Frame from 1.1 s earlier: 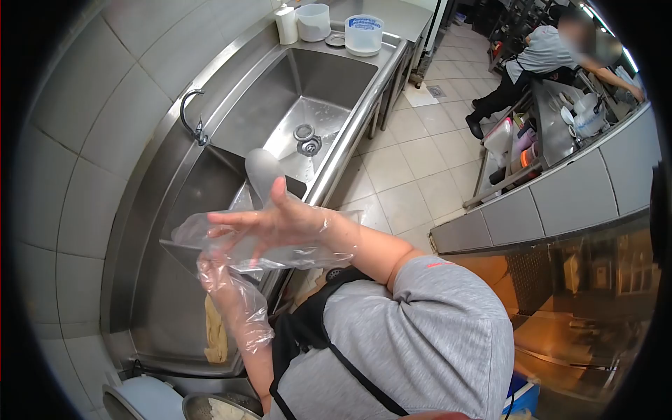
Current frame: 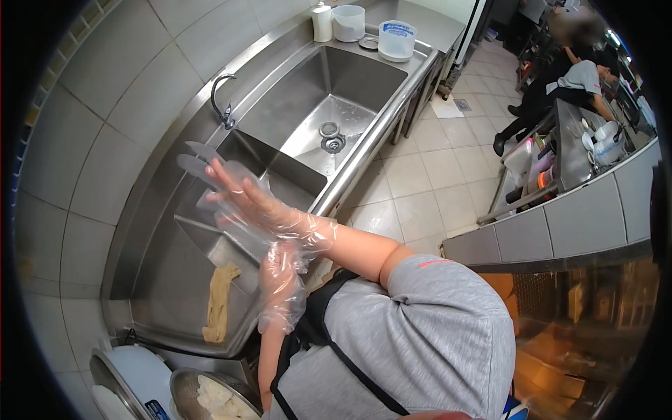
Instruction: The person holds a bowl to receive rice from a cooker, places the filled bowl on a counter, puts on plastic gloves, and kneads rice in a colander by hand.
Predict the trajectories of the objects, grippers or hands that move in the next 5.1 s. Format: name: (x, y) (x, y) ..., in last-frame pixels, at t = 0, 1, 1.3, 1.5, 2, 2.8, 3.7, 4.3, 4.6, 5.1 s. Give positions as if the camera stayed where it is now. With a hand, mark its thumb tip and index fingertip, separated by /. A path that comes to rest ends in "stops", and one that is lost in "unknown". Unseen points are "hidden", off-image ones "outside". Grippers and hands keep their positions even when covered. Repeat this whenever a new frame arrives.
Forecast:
steel colander: (213, 401) (213, 401) (213, 401) (213, 401) (230, 404) (223, 398) (184, 302) stops
cooked white rice: (222, 401) (222, 401) (222, 401) (222, 401) (234, 399) (225, 389) (188, 295) (191, 298) (191, 298) (184, 302)
left hand: (286, 244)/(293, 249) (215, 311)/(235, 313) (215, 351)/(223, 348) (218, 417)/(220, 411) (210, 418)/(212, 405) (197, 404)/(199, 397) (163, 299)/(158, 296) (181, 317)/(184, 311) (161, 296)/(172, 291) (157, 304)/(162, 296)
right hand: (251, 179)/(213, 163) (153, 268)/(126, 279) (118, 340)/(121, 343) (184, 418)/(164, 400) (229, 412)/(205, 402) (210, 396)/(191, 390) (169, 292)/(158, 284) (191, 291)/(189, 275) (183, 297)/(187, 289) (167, 305)/(160, 293)

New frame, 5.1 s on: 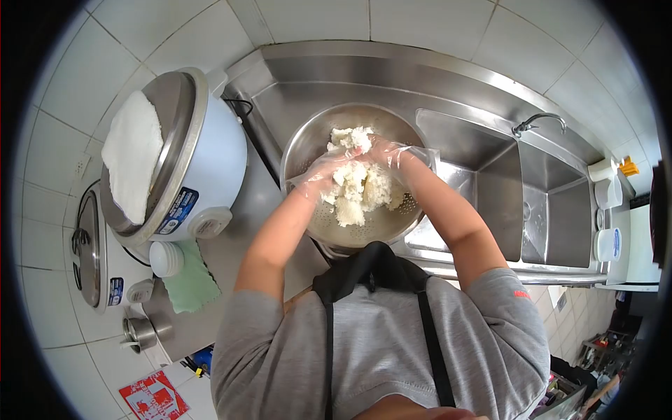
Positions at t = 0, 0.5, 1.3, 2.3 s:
left hand: (358, 154)/(362, 152) (360, 161)/(362, 155) (364, 155)/(362, 157) (346, 183)/(340, 175)
right hand: (354, 163)/(353, 140) (367, 162)/(366, 141) (360, 169)/(364, 143) (391, 177)/(390, 176)

